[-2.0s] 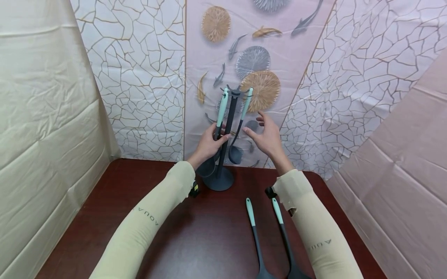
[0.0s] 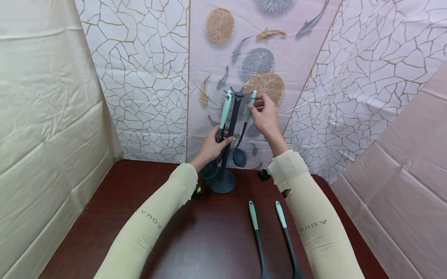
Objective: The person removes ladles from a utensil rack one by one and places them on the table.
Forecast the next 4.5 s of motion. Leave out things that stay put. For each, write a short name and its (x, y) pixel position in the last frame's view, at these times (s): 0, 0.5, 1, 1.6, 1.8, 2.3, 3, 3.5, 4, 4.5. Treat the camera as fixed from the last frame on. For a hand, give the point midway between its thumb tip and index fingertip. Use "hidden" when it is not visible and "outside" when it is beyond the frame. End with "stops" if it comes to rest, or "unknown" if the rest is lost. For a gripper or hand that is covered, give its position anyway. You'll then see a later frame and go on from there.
dark ladle with mint handle: (244, 128) (247, 129) (252, 134) (251, 141) (251, 142) (247, 151) (243, 157) (241, 162) (238, 171) (235, 183)
right hand: (255, 102) (257, 102) (262, 106) (261, 113) (262, 113) (258, 120) (253, 125) (252, 128) (249, 135) (242, 145)

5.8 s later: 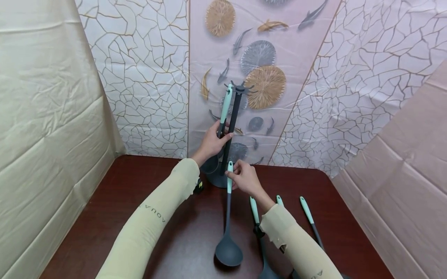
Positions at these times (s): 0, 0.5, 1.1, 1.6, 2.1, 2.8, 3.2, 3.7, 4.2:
dark ladle with mint handle: (228, 212) (227, 224) (227, 232) (228, 235) (228, 237) stops
right hand: (233, 171) (230, 182) (230, 190) (231, 195) (231, 199) (232, 203) stops

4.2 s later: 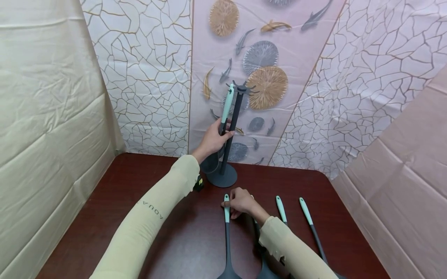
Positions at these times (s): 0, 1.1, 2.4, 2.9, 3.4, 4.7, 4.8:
dark ladle with mint handle: hidden hidden (221, 117) (219, 123) (219, 125) (223, 128) (223, 128)
right hand: (231, 204) (228, 195) (236, 169) (240, 166) (250, 156) (255, 121) (255, 118)

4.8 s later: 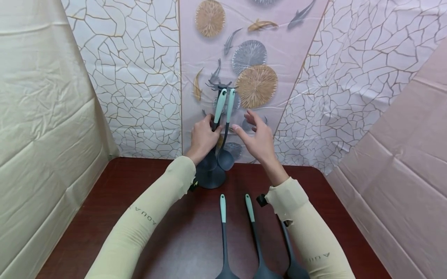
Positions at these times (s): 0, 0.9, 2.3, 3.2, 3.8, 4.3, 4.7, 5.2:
dark ladle with mint handle: (227, 130) (227, 130) (219, 130) (223, 131) (216, 137) (211, 149) (211, 164) (204, 180)
right hand: (245, 117) (238, 106) (236, 103) (245, 103) (242, 108) (238, 118) (233, 130) (223, 144)

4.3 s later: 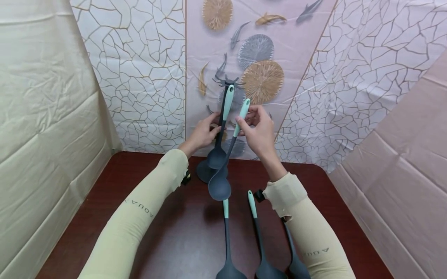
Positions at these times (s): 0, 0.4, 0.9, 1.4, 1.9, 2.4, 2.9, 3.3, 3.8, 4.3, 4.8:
dark ladle with mint handle: (231, 148) (226, 162) (216, 178) (211, 192) (204, 204) (201, 213) (200, 220) (201, 224) (202, 230) (202, 234) (201, 235)
right hand: (245, 115) (239, 127) (228, 141) (220, 152) (213, 163) (208, 171) (208, 178) (209, 183) (210, 191) (210, 198) (209, 200)

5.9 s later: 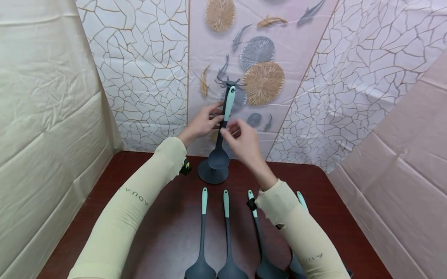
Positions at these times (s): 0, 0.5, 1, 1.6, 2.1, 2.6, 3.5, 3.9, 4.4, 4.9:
dark ladle with mint handle: (224, 128) (225, 127) (228, 125) (231, 125) (234, 125) (239, 126) (230, 139) (221, 150) (203, 175) (188, 199)
left hand: (230, 109) (230, 109) (231, 110) (223, 112) (214, 116) (210, 117) (203, 123) (195, 128) (187, 141) (181, 152)
right hand: (228, 129) (236, 102) (238, 100) (239, 98) (241, 98) (246, 97) (243, 111) (236, 121) (220, 140) (203, 161)

